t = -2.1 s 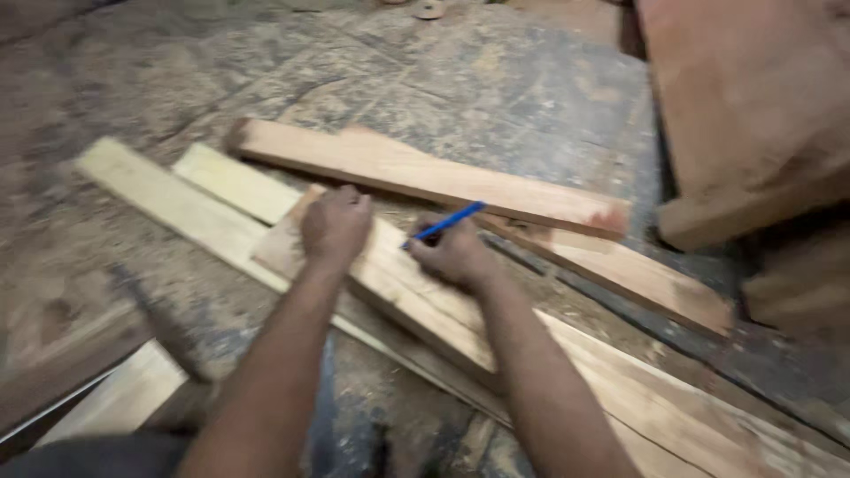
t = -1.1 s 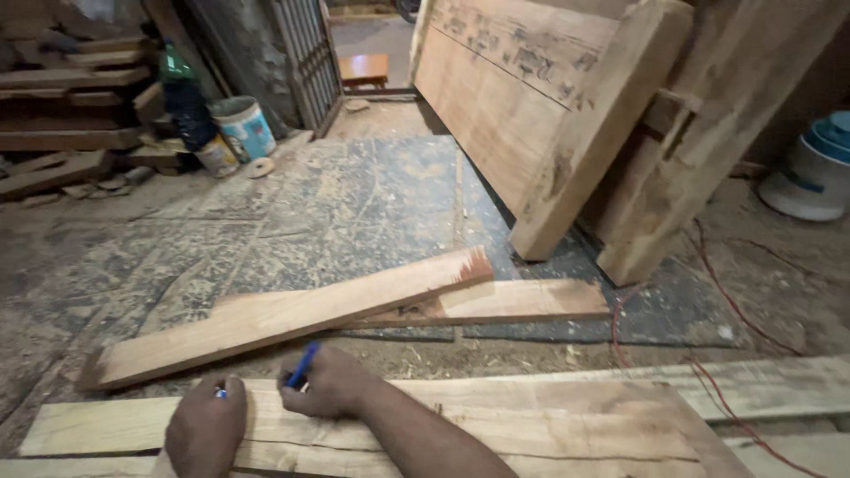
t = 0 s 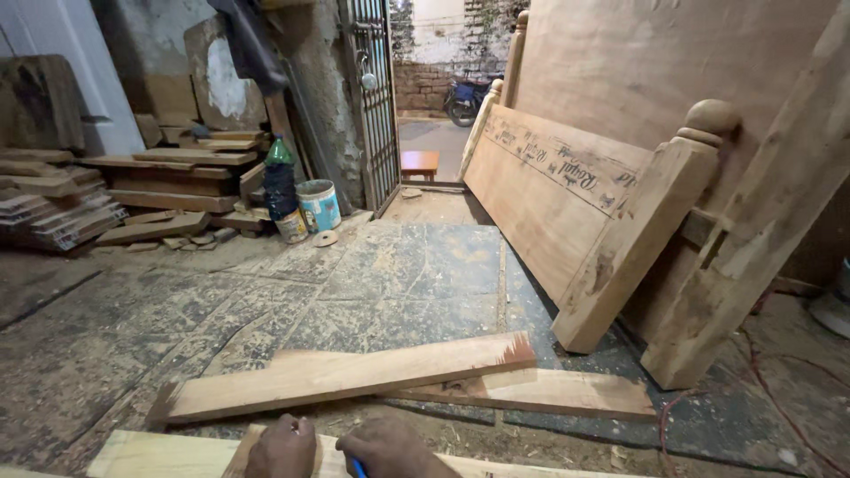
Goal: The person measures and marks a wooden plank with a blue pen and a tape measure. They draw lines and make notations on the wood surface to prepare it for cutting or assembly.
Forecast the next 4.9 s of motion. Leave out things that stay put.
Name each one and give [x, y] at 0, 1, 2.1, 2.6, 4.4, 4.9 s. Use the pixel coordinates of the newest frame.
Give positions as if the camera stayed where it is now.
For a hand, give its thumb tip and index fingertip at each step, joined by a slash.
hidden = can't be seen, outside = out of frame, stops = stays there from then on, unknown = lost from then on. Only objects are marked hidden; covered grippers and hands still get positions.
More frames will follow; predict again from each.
blue pen: [357, 469] [376, 426] [374, 425] [378, 413] [356, 428] [357, 424]
right hand: [350, 462]/[342, 450] [353, 447]/[352, 439] [352, 452]/[356, 450] [356, 447]/[365, 448] [333, 455]/[340, 449] [338, 446]/[343, 448]

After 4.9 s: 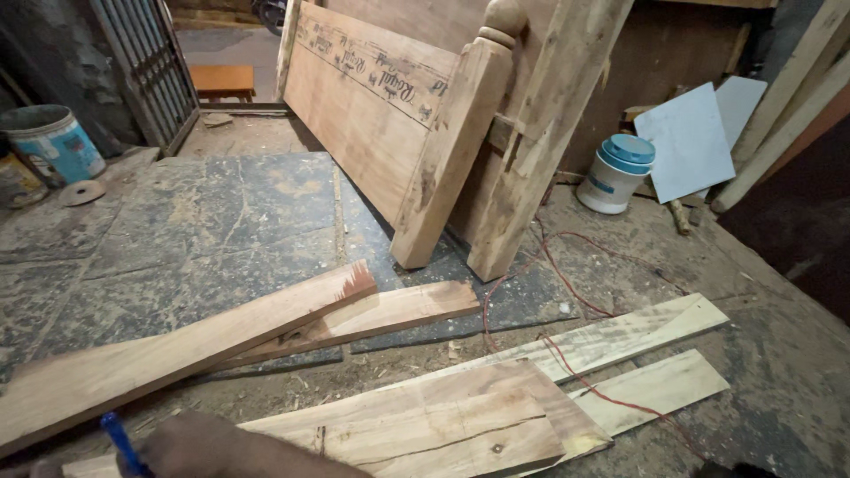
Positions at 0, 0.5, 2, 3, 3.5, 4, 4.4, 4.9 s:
blue pen: [124, 443] [123, 444] [131, 443] [169, 399] [162, 399] [167, 404] [167, 411] [160, 430]
white tape measure: hidden hidden outside [36, 472] [34, 470] [34, 471] [25, 474] [17, 472]
right hand: outside outside outside [161, 456]/[173, 451] [161, 456]/[173, 452] [157, 456]/[168, 449] [145, 463]/[145, 456] [130, 473]/[127, 462]

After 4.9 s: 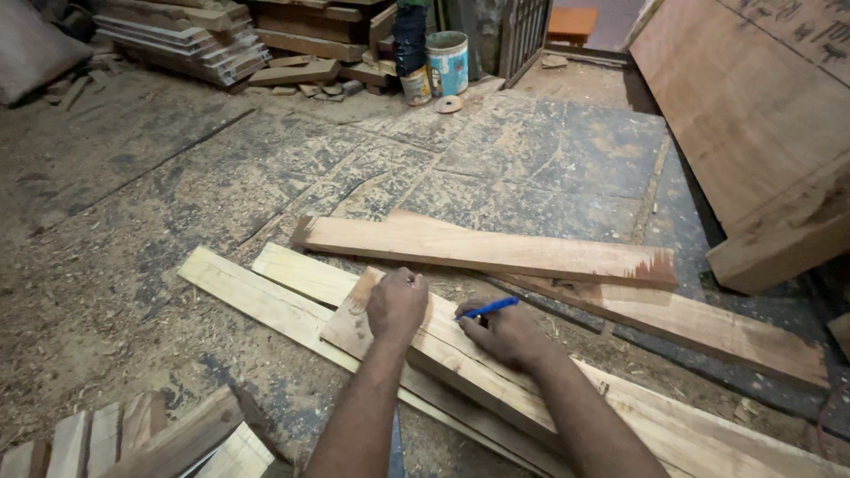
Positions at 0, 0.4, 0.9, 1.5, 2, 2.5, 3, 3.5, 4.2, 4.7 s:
blue pen: [487, 308] [470, 299] [457, 316] [460, 322] [469, 324] [452, 330] [454, 310] [456, 311] [459, 307] [450, 300]
white tape measure: [409, 280] [409, 292] [409, 308] [408, 330] [435, 330] [402, 366] [419, 343] [409, 408] stops
left hand: [419, 276]/[409, 281] [412, 275]/[404, 278] [395, 294]/[391, 281] [424, 340]/[403, 289] [443, 334]/[434, 294] [375, 399]/[374, 401] [402, 374]/[401, 367] [412, 376]/[407, 374] [406, 363]/[414, 353] [407, 365]/[413, 353]
right hand: [464, 324]/[461, 315] [443, 314]/[444, 307] [425, 313]/[421, 304] [446, 316]/[443, 293] [454, 328]/[459, 305] [440, 317]/[442, 309] [445, 302]/[452, 293] [448, 304]/[454, 294] [447, 299]/[456, 294] [448, 297]/[462, 288]

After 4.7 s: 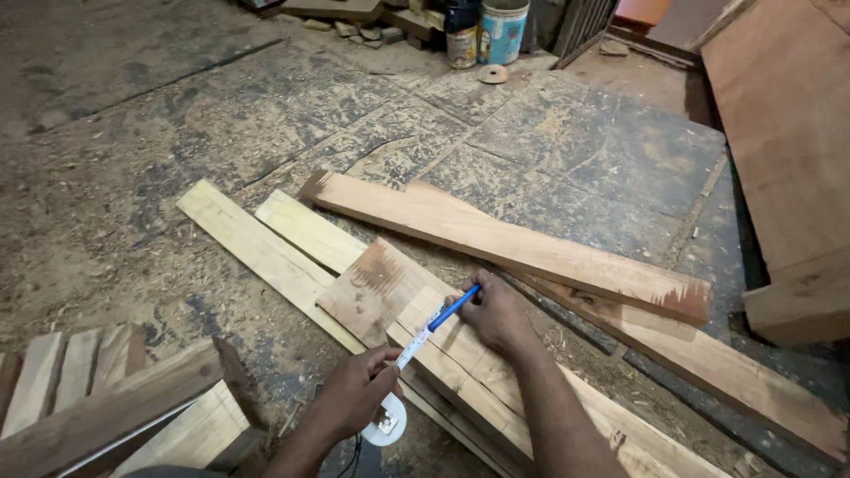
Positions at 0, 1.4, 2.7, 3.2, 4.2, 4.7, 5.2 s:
blue pen: [454, 307] [477, 351] [471, 352] [471, 352] [455, 349] [455, 348] [468, 359]
white tape measure: [385, 420] [426, 315] [422, 319] [423, 320] [410, 319] [412, 318] [420, 322]
left hand: [395, 370]/[404, 356] [383, 301]/[400, 293] [381, 301]/[399, 292] [380, 299]/[398, 291] [371, 303]/[390, 292] stops
right hand: [453, 303]/[469, 295] [461, 339]/[467, 326] [455, 336]/[459, 325] [454, 338]/[459, 326] [441, 338]/[446, 323] [444, 336]/[448, 323] [463, 344]/[472, 332]

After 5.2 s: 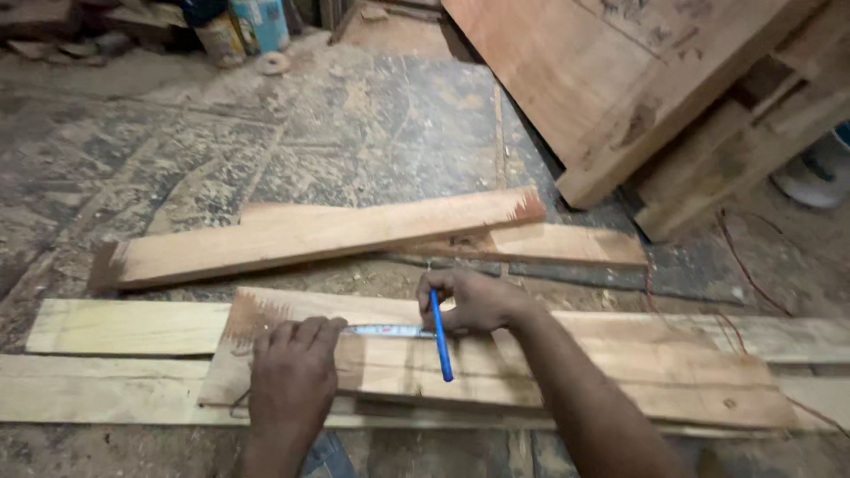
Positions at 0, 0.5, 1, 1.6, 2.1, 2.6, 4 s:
blue pen: [440, 335] [456, 337] [524, 342] [555, 355] [555, 349] [540, 359] [498, 408]
white tape measure: [380, 329] [414, 327] [463, 329] [479, 333] [481, 330] [466, 330] [484, 329]
left hand: [325, 348]/[338, 321] [369, 341]/[385, 322] [407, 331]/[407, 324] [415, 331]/[407, 322] [409, 330]/[407, 322] stops
right hand: [429, 324]/[429, 309] [463, 327]/[459, 318] [533, 335]/[527, 324] [567, 344]/[565, 332] [565, 344]/[564, 332] [535, 339]/[539, 325] [476, 398]/[502, 327]

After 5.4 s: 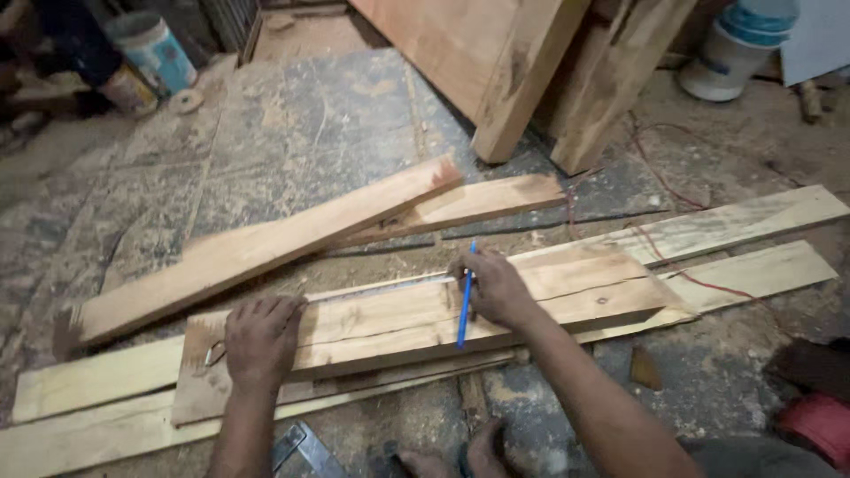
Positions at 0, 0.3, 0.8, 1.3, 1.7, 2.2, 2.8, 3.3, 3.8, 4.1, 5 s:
blue pen: [466, 297] [567, 258] [581, 277] [585, 273] [580, 264] [655, 248] [541, 252] [460, 254] [447, 248] stops
white tape measure: [375, 288] [454, 269] [455, 272] [473, 267] [473, 267] [249, 316] [242, 330] [246, 324] stops
left hand: [303, 308]/[299, 303] [318, 308]/[310, 300] [346, 290]/[338, 283] [347, 285]/[342, 279] [358, 286]/[343, 284] [348, 274]/[333, 275] [334, 278]/[321, 275] [334, 274]/[324, 268] stops
right hand: [465, 281]/[460, 271] [546, 244]/[553, 238] [569, 256]/[567, 253] [575, 254]/[571, 249] [567, 250]/[561, 242] [586, 225]/[588, 212] [494, 368]/[492, 359] [419, 272]/[418, 266] stops

